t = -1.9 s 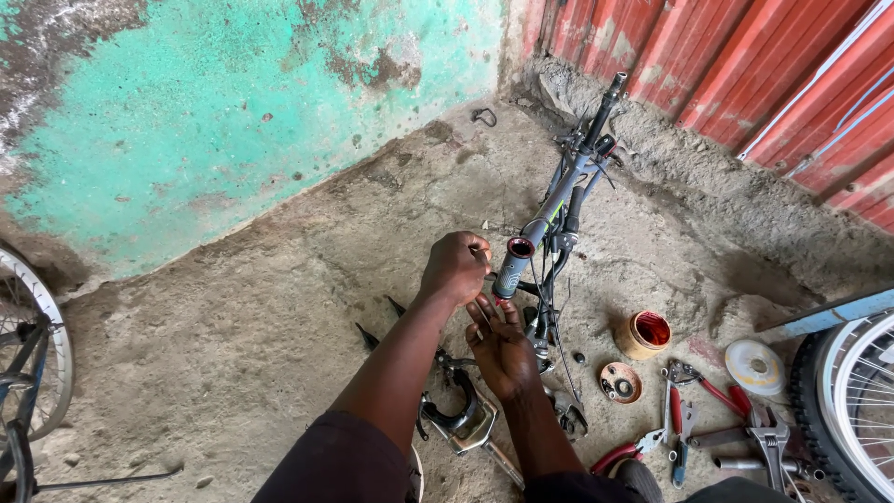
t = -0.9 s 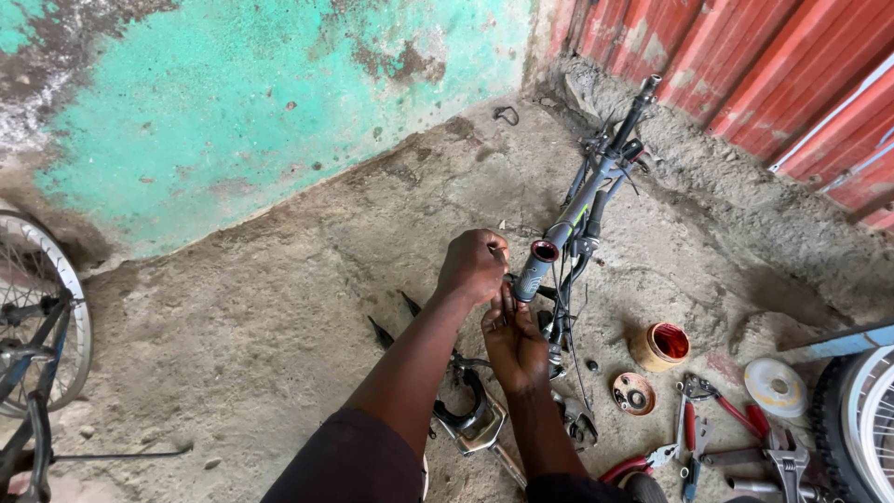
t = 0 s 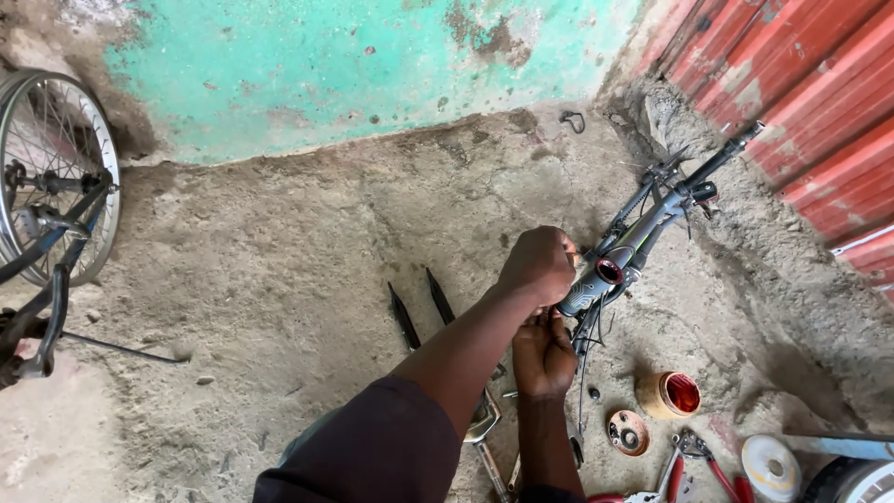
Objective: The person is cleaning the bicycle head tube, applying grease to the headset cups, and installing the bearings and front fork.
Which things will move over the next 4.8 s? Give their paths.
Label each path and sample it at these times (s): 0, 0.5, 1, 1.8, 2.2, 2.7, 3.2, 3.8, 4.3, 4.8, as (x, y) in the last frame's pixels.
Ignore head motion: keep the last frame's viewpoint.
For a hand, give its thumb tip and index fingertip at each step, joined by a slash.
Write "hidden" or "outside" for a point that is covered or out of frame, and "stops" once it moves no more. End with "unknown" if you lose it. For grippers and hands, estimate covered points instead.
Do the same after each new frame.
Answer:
right hand: (553, 319)/(557, 308) (546, 318)/(551, 299) (584, 326)/(562, 310) (619, 351)/(581, 321) (617, 349)/(574, 321) (620, 364)/(588, 325) (623, 363)/(590, 324) (624, 374)/(592, 316) (620, 380)/(591, 319) (620, 377)/(585, 321)

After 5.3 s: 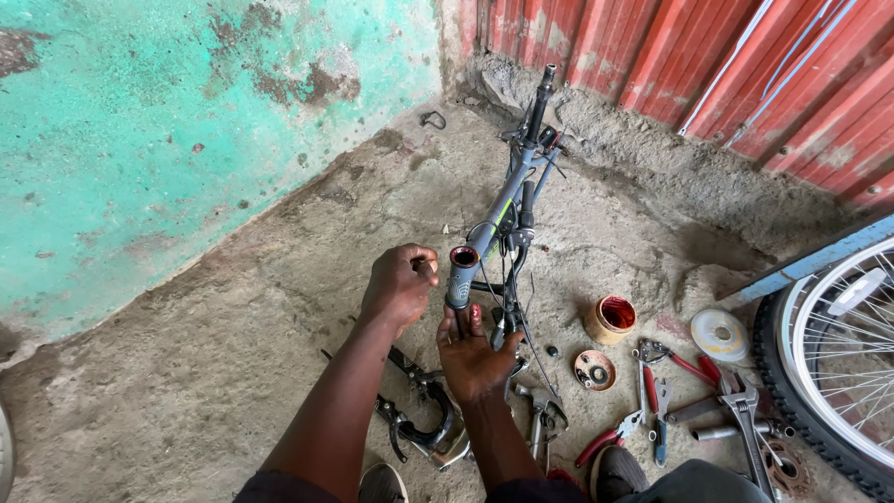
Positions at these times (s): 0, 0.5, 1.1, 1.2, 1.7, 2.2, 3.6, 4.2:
small metal headset bearing ring: (418, 264) (413, 252) (407, 237) (409, 235) (409, 236) (411, 236) (408, 241) (406, 248)
left hand: (427, 266)/(437, 269) (426, 255)/(432, 254) (411, 238)/(424, 235) (415, 237)/(425, 235) (417, 238)/(427, 236) (419, 238)/(429, 236) (420, 246)/(428, 244) (418, 249)/(428, 247)
right hand: (525, 341)/(473, 311) (516, 334)/(459, 306) (503, 327)/(447, 302) (503, 327)/(449, 302) (508, 319)/(459, 302) (499, 331)/(443, 303) (517, 341)/(468, 303) (517, 332)/(467, 296)

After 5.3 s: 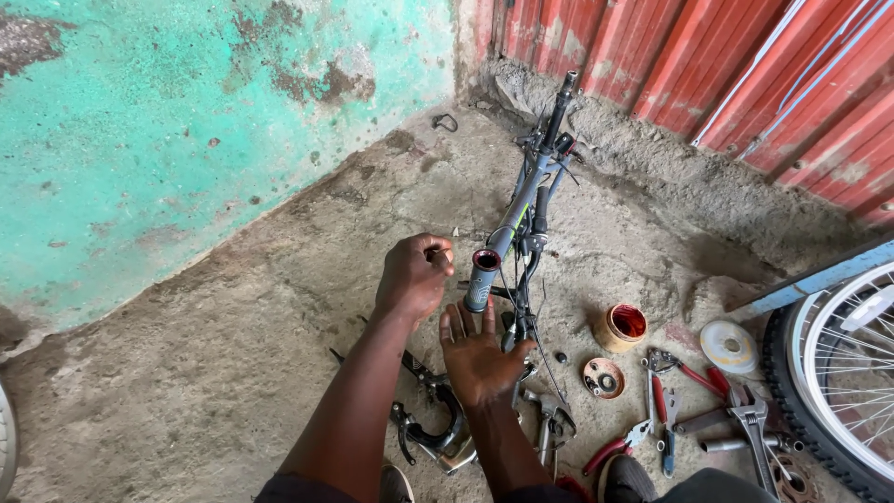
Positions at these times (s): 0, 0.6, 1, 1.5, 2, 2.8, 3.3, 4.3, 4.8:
black and silver bicycle front fork: (432, 426) (432, 426) (432, 426) (432, 426) (432, 426) (420, 394) (420, 386) (496, 374) (514, 322)
small metal headset bearing ring: (433, 251) (435, 250) (436, 250) (429, 265) (420, 283) hidden hidden hidden hidden
left hand: (446, 257)/(457, 258) (446, 253)/(456, 251) (447, 252)/(454, 250) (435, 234)/(440, 252) (374, 225)/(452, 245) (467, 425)/(441, 413) (452, 417)/(437, 427) (492, 307)/(493, 323) (510, 278)/(511, 289)
right hand: (535, 344)/(490, 294) (538, 350)/(484, 307) (534, 352)/(483, 318) (548, 361)/(489, 340) (631, 259)/(546, 283) (638, 205)/(607, 221) (669, 198)/(644, 212) (729, 378)/(598, 222) (566, 213)/(548, 170)

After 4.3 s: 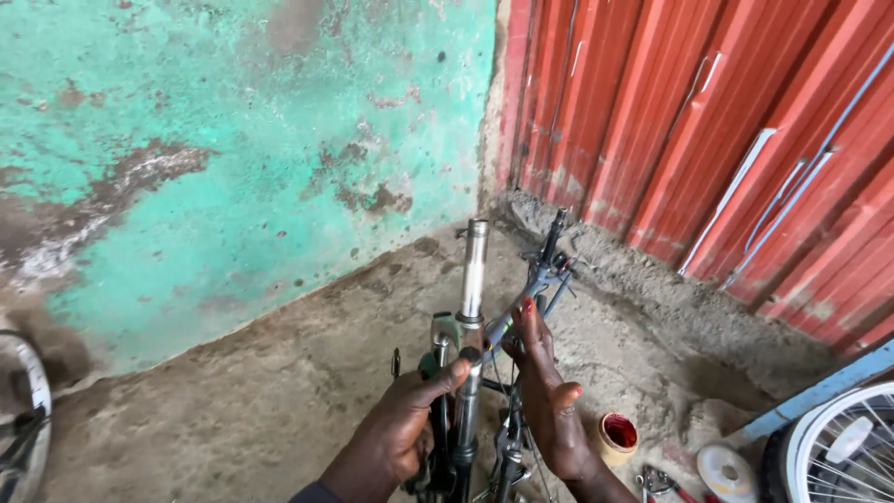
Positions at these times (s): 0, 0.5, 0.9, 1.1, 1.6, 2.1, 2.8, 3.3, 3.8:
black and silver bicycle front fork: (458, 398) (475, 367) (477, 370) (474, 370) (465, 365) (462, 366) (464, 383) (451, 377) (449, 371)
left hand: (466, 363)/(468, 378) (480, 344)/(484, 356) (477, 343)/(487, 354) (475, 344)/(486, 352) (466, 337)/(478, 346) (465, 336)/(475, 349) (453, 346)/(467, 369) (440, 338)/(457, 355) (451, 333)/(459, 343)
right hand: (575, 389)/(527, 305) (525, 305)/(506, 274) (536, 325)/(509, 270) (540, 350)/(501, 277) (516, 355)/(485, 291) (522, 352)/(491, 292) (521, 363)/(492, 293) (522, 364)/(485, 302) (630, 307)/(531, 263)

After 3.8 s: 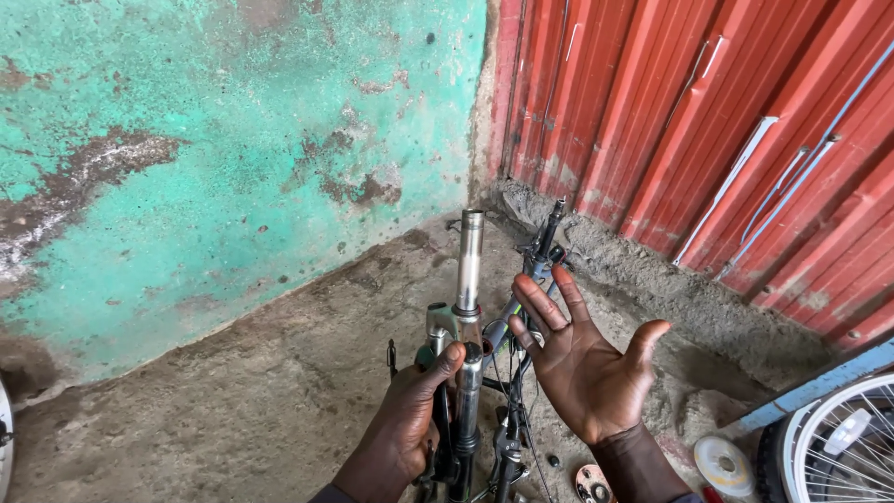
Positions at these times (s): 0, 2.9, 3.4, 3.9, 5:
black and silver bicycle front fork: (460, 391) hidden (381, 355) (356, 366) (381, 366)
right hand: (671, 322)/(552, 270) (598, 442)/(612, 413) (600, 341)/(576, 312) (461, 378)/(462, 330) (462, 328)/(443, 321)

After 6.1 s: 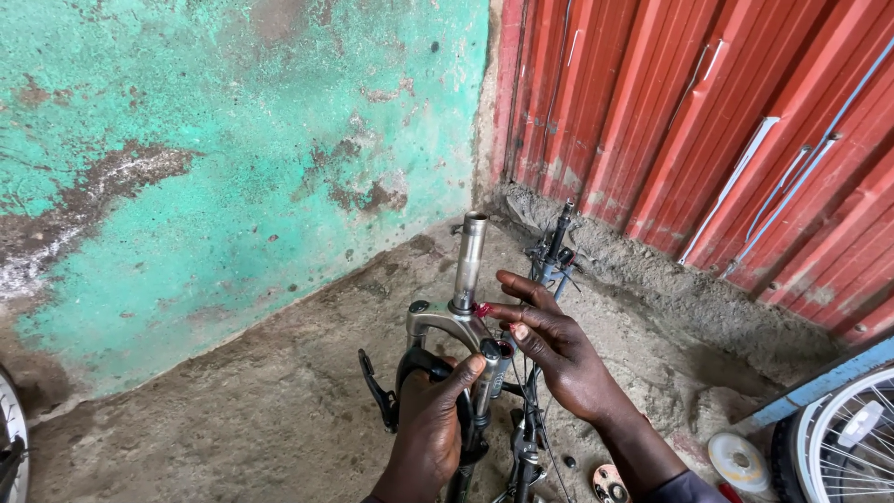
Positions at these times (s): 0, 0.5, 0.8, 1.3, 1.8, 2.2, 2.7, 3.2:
black and silver bicycle front fork: (422, 362) (421, 362) (417, 362) (411, 359) (409, 359) (406, 356) (379, 350) (374, 349)
left hand: (481, 356)/(463, 363) (486, 356)/(472, 365) (484, 355)/(463, 377) (488, 356)/(472, 361) (487, 355)/(472, 363) (498, 369)/(467, 370) (486, 370)/(443, 366) (483, 372)/(444, 360)
right hand: (513, 331)/(485, 312) (506, 335)/(479, 311) (505, 336)/(478, 313) (500, 341)/(476, 311) (540, 317)/(495, 307) (557, 307)/(489, 301) (604, 284)/(492, 298) (597, 284)/(482, 303)

